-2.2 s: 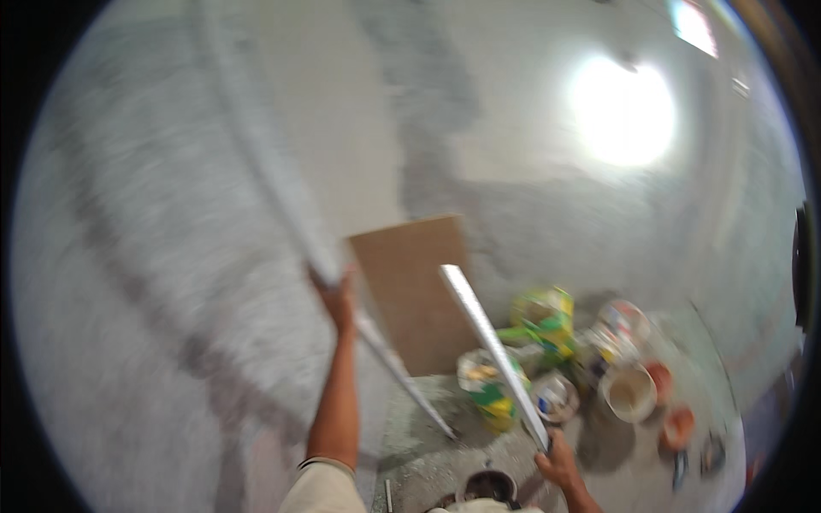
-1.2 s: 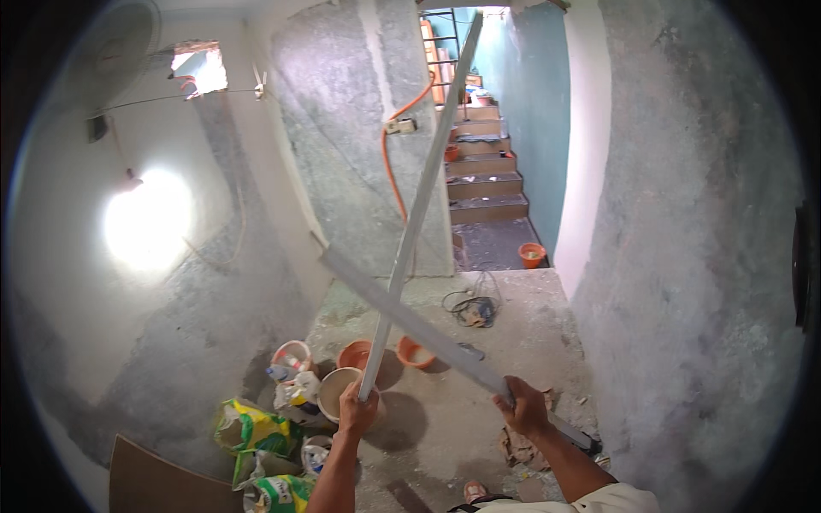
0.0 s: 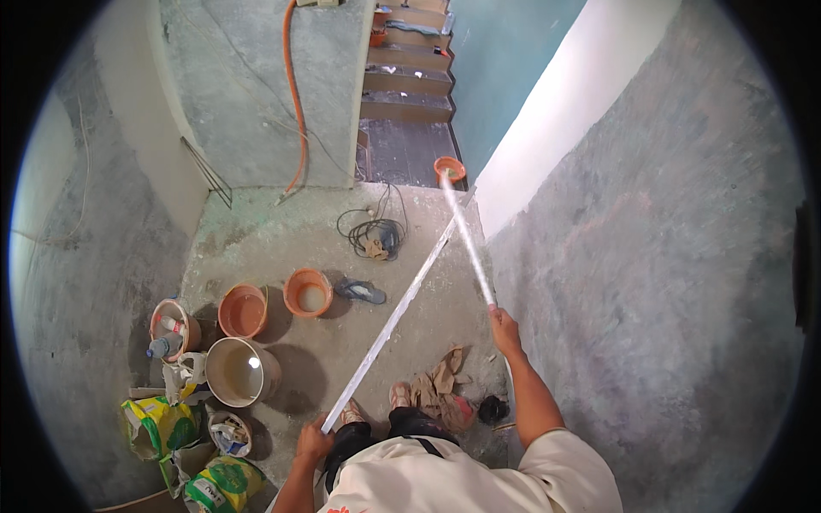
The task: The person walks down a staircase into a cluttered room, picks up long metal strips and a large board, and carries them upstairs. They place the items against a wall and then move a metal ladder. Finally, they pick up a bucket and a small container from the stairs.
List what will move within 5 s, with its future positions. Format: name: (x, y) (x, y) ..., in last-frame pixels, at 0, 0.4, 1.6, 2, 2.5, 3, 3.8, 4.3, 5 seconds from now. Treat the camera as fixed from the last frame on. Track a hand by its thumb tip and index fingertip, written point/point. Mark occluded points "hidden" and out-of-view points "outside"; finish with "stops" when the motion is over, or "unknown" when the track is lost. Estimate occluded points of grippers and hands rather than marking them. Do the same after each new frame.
long wide metal channel: (369, 359) (389, 372) (390, 383) (383, 388) (383, 391) (382, 390) (383, 381) (392, 373) (349, 400)
shorter narrow metal tube: (486, 289) (503, 300) (546, 313) (509, 322) (547, 306) (534, 314) (481, 330) (457, 360) (507, 347)
left hand: (330, 433)/(328, 415) (344, 437)/(341, 419) (328, 445)/(328, 422) (323, 451)/(325, 429) (327, 453)/(326, 431) (325, 453)/(325, 430) (327, 445)/(325, 440) (351, 425)/(355, 429) (371, 394)/(373, 379)
right hand: (496, 304)/(497, 313) (504, 311)/(506, 321) (537, 329)/(542, 335) (527, 333)/(533, 339) (545, 319)/(545, 328) (535, 326)/(535, 336) (494, 354)/(502, 354) (486, 369)/(496, 367) (507, 349)/(503, 354)

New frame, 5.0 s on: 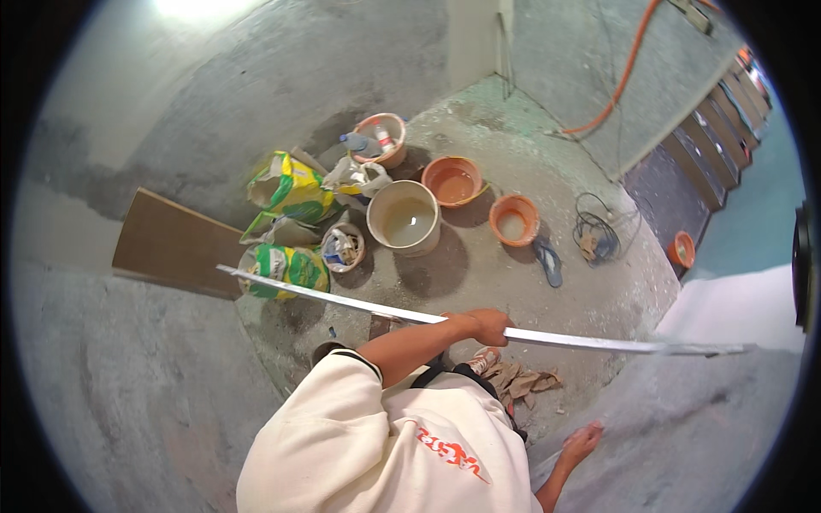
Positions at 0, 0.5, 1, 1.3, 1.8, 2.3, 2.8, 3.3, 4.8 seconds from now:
long wide metal channel: (481, 328) (482, 310) (482, 340) (403, 321) (161, 435) (164, 468) (166, 461) (146, 427) (206, 477)
shorter narrow metal tube: (603, 423) (630, 419) (641, 395) (634, 403) (615, 409) (512, 312) (270, 401) (190, 427) (217, 458)
large plywood board: (177, 246) (177, 246) (177, 246) (177, 246) (177, 246) (177, 246) (177, 246) (177, 246) (141, 248)
left hand: (502, 343)/(513, 335) (502, 323)/(520, 310) (472, 353)/(504, 324) (395, 346)/(399, 319) (181, 427)/(156, 407) (161, 457)/(148, 447) (161, 470)/(159, 458) (158, 483)/(137, 441) (187, 480)/(202, 505)
right hand: (603, 425)/(595, 424) (618, 424)/(604, 418) (631, 389)/(630, 390) (628, 392)/(625, 394) (597, 405)/(596, 404) (498, 370)/(505, 357) (332, 405)/(318, 377) (220, 426)/(200, 403) (150, 216)/(141, 204)

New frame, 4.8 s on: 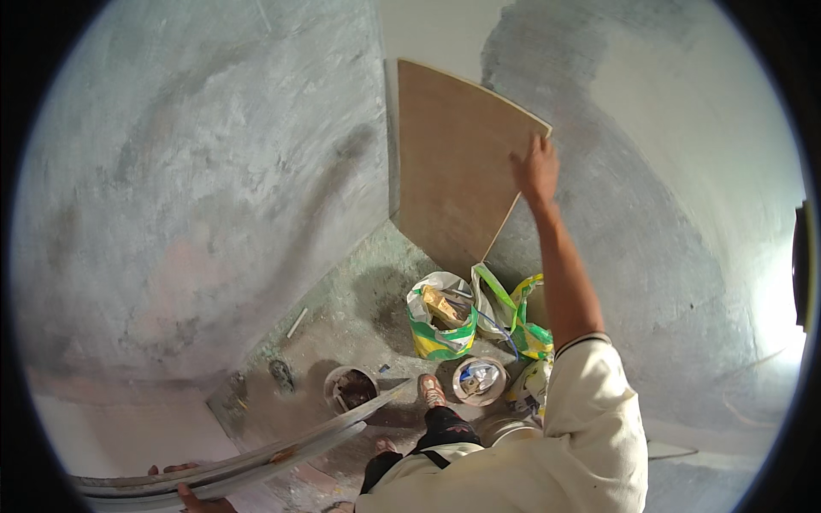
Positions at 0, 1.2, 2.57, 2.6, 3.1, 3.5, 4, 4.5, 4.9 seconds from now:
long wide metal channel: (192, 477) outside outside outside outside outside outside hidden hidden
shorter narrow metal tube: (224, 484) outside outside outside outside outside outside outside hidden
large plywood board: (462, 167) (418, 206) (210, 497) (211, 504) outside outside outside outside outside
right hand: (511, 157)/(530, 134) (490, 151)/(491, 150) (100, 426)/(102, 391) (96, 433)/(96, 399) (120, 484)/(121, 464) outside outside outside outside

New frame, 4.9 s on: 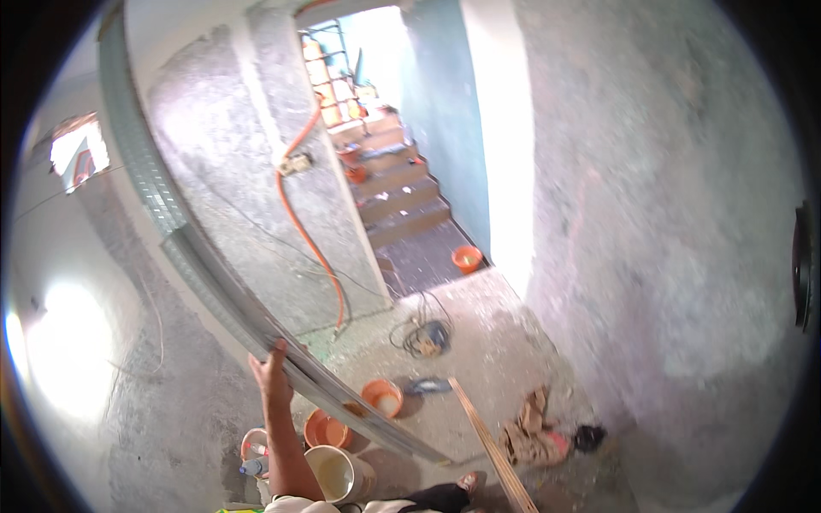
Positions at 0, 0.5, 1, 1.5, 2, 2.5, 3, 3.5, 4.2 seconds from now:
long wide metal channel: (224, 282) (230, 252) (255, 236) (372, 181) (377, 204) (375, 191) (374, 174) (375, 172) (371, 156)
shorter narrow metal tube: (263, 349) (267, 317) (275, 295) (371, 247) (379, 248) (381, 224) (381, 200) (379, 192) (372, 165)
large plywood board: (494, 449) (505, 409) (551, 333) (542, 236) (508, 206) (479, 173) (451, 155) (433, 143) (405, 127)
left hand: (274, 340)/(262, 331) (247, 317)/(273, 311) (265, 294)/(281, 298) (370, 250)/(370, 263) (378, 246)/(376, 255) (380, 221)/(380, 232) (379, 198)/(378, 206) (377, 189)/(376, 196) (371, 163)/(372, 168)
right hand: outside (544, 475)/(555, 473) (582, 378)/(596, 373) (575, 260)/(590, 245) (534, 204)/(543, 189) (497, 171)/(503, 158) (464, 154)/(468, 143) (443, 136)/(446, 127) (413, 121)/(416, 115)

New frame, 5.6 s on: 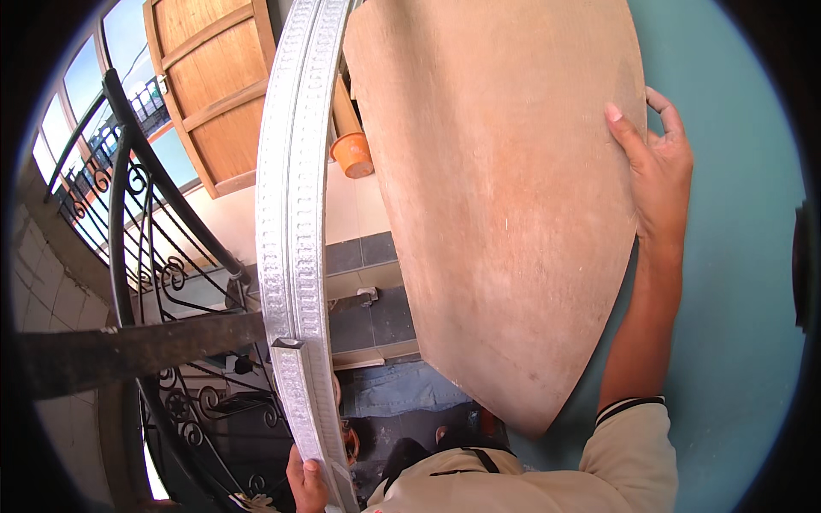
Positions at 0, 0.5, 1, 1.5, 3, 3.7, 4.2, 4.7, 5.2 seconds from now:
long wide metal channel: (293, 269) (296, 212) (372, 162) (315, 229) hidden hidden hidden hidden outside
shorter narrow metal tube: (305, 430) (303, 382) (336, 373) (335, 395) hidden hidden hidden outside outside
large plywood board: (507, 192) (432, 85) (324, 40) (367, 49) (382, 35) (364, 41) (368, 41) (421, 80) (477, 133)
left hand: (306, 462)/(310, 438) (294, 419)/(308, 396) (309, 419)/(311, 398) (328, 446)/(328, 447) unknown
right hand: (612, 108)/(633, 97) outside outside outside (442, 38)/(449, 38) (422, 54)/(432, 55) (431, 45)/(449, 51) (566, 50)/(561, 88) (624, 147)/(616, 167)

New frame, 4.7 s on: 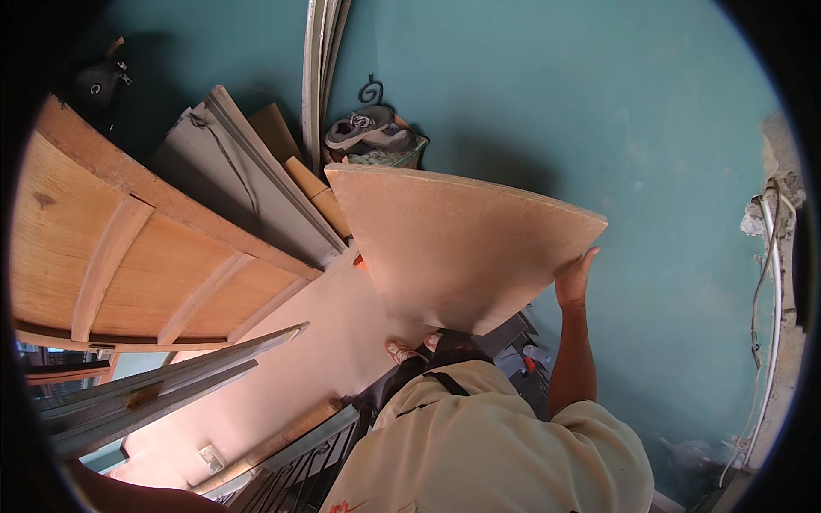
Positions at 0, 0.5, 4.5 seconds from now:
shorter narrow metal tube: (97, 447) (85, 366) hidden
large plywood board: (455, 250) (490, 235) (388, 231)
right hand: (595, 245)/(572, 230) (608, 247)/(595, 236) unknown

